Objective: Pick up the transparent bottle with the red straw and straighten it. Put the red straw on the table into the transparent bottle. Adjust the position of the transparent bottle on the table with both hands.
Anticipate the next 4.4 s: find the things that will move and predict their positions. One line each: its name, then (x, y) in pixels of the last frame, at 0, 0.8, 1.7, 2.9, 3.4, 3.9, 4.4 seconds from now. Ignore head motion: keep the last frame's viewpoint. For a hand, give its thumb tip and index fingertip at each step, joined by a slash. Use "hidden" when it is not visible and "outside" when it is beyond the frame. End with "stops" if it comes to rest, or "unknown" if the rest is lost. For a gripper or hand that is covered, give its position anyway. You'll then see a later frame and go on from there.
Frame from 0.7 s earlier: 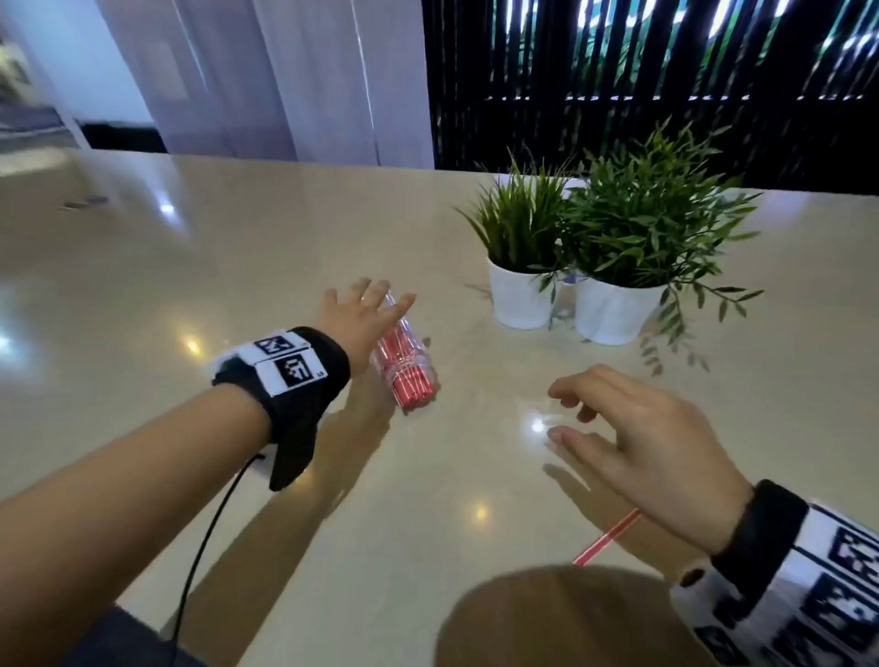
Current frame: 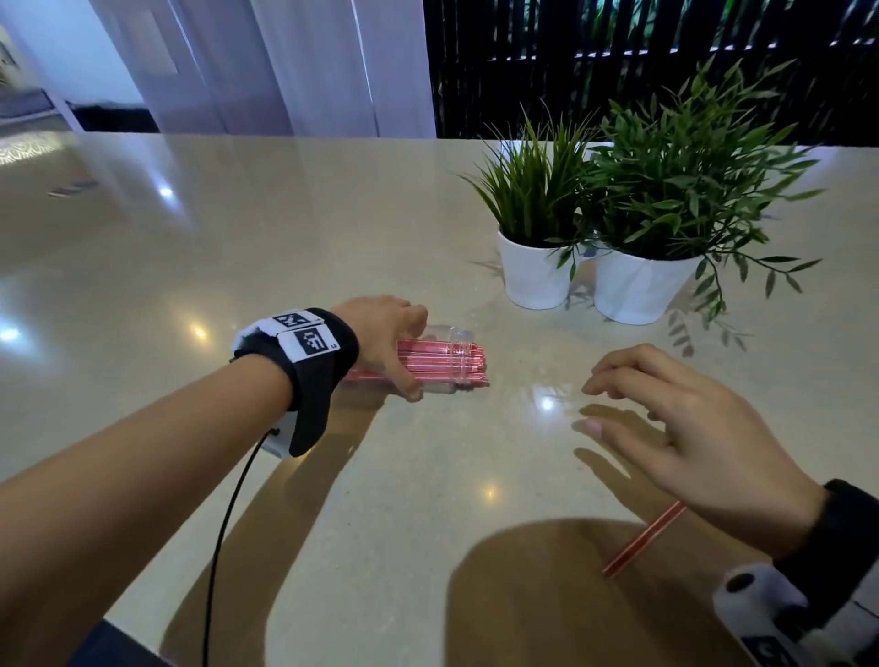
transparent bottle of red straws: (408, 360) (476, 332) (533, 358) (647, 339) (662, 336) (854, 340) outside
single red straw: (662, 523) (662, 523) (647, 528) (694, 196) hidden hidden hidden
left hand: (423, 398)/(417, 341) (524, 296)/(494, 282) (580, 303)/(546, 291) (728, 305)/(669, 249) (748, 298)/(678, 227) outside/(860, 242) (868, 297)/outside
right hand: (590, 426)/(577, 401) (635, 485)/(599, 475) (632, 504)/(640, 518) (676, 165)/(690, 161) (762, 122)/(742, 101) (803, 367)/outside (877, 314)/outside

